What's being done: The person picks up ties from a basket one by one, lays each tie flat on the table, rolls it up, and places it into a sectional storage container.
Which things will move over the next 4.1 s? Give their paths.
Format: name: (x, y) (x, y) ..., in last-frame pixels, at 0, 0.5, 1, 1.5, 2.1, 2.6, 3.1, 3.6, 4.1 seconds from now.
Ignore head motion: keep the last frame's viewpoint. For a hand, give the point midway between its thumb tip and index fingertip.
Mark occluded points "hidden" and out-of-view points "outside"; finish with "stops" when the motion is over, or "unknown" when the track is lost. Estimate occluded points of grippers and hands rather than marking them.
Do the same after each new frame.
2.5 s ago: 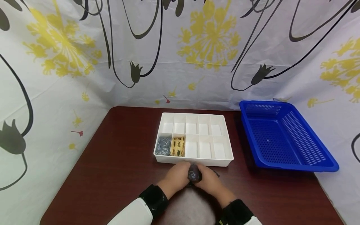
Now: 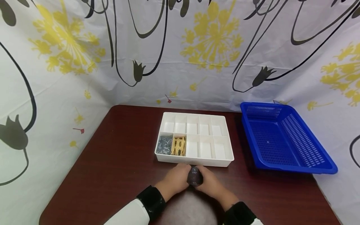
dark patterned tie: (195, 177) (197, 178) (194, 176) (192, 184) (191, 189) (196, 157) (196, 142) (199, 145) (200, 146)
left hand: (191, 179) (191, 178) (197, 177) (194, 177) (199, 179) (198, 153) (196, 138) (200, 141) (200, 141)
right hand: (196, 179) (195, 179) (196, 179) (195, 183) (191, 181) (210, 153) (230, 144) stops

